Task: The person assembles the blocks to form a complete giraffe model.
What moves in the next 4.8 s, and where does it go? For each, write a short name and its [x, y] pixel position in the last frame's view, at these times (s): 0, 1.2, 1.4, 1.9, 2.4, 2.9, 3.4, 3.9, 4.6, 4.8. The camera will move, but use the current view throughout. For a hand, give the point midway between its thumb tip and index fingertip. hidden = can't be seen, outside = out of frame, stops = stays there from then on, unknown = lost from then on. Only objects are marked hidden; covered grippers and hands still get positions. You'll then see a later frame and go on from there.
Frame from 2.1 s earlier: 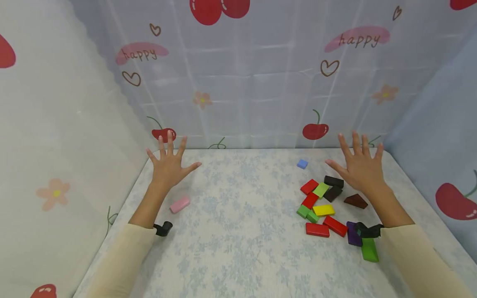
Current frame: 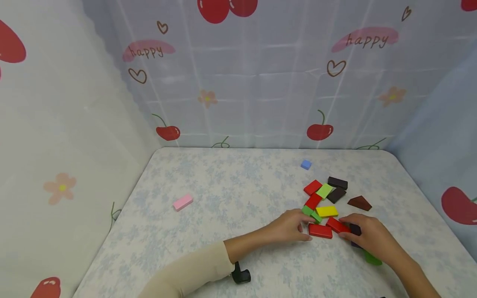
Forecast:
red rectangular block: [320, 231] [294, 224] [282, 218] [252, 207] [241, 206] stops
red rectangular block: [338, 226] [335, 224] [329, 223] [297, 226] [264, 223] [252, 221] [251, 221] [247, 219] [242, 216] [242, 216]
left hand: [317, 232] [288, 225] [276, 219] [247, 209] [237, 207] stops
right hand: [341, 230] [338, 229] [334, 229] [303, 230] [269, 227] [256, 224] [259, 226] [254, 224] [250, 220] [249, 220]

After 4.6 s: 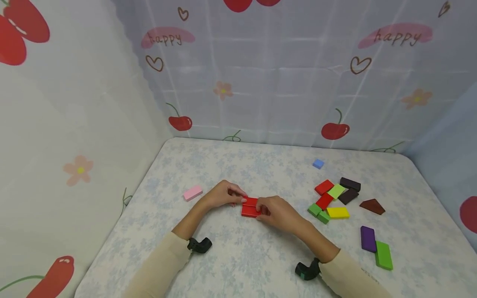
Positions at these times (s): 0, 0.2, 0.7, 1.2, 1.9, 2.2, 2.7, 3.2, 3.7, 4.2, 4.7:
red rectangular block: [324, 186] [324, 186] [324, 186] [324, 186] [324, 186] [325, 188] [321, 189] [312, 191] [310, 191] [300, 192] [281, 203]
right hand: [259, 216] [259, 216] [271, 199] [316, 173] [333, 177] [326, 186] [322, 186] [316, 190] [315, 192] [305, 193] [287, 204]

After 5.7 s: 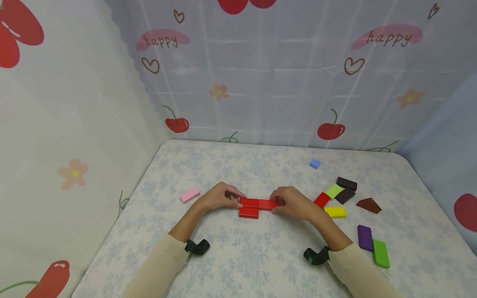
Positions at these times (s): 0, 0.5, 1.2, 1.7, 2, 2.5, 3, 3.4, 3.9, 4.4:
red rectangular block: [322, 199] [322, 199] [322, 199] [322, 202] [321, 201] [309, 195] [292, 211] [282, 219] [278, 221] [270, 218]
right hand: [273, 208] [274, 206] [320, 193] [326, 201] [323, 202] [316, 197] [298, 213] [287, 223] [286, 226] [279, 223]

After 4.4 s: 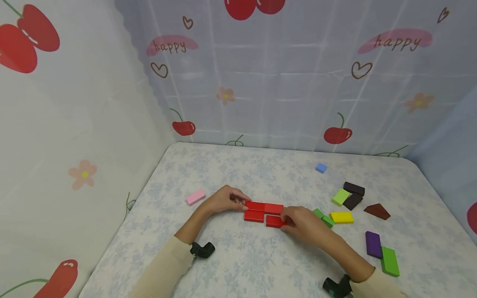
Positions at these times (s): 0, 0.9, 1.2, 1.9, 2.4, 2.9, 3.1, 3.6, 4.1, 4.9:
right hand: [285, 227] [282, 226] [282, 226] [291, 216] [318, 202] [343, 208] [347, 215] [343, 222] stops

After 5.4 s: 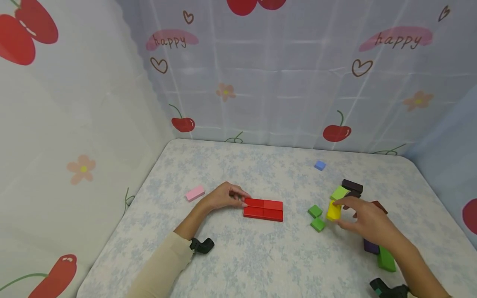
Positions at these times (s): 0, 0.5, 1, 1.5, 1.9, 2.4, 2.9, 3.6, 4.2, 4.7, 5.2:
yellow rectangular block: [334, 210] [310, 217] [287, 228] [267, 239] [262, 239] [258, 236] [255, 231] [248, 226] stops
right hand: [336, 214] [313, 222] [289, 233] [270, 245] [264, 245] [258, 241] [254, 238] [248, 233] [248, 232] [267, 212] [303, 192]

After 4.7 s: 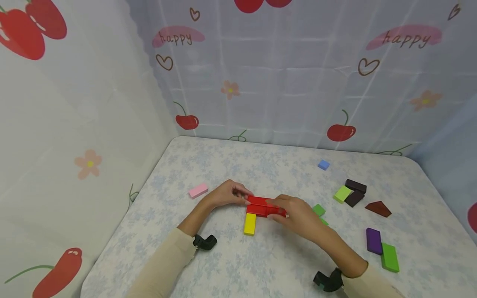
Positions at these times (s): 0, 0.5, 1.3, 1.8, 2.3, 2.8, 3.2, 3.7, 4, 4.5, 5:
light lime-green rectangular block: [342, 194] [342, 194] [344, 195] [342, 194] [342, 194] [337, 186] [324, 185] [308, 190] [300, 196] [294, 213] [290, 235]
right hand: [270, 211] [307, 191] [343, 194] [345, 198] [345, 198] [338, 190] [327, 190] [312, 195] [303, 201] [298, 219] [293, 240]

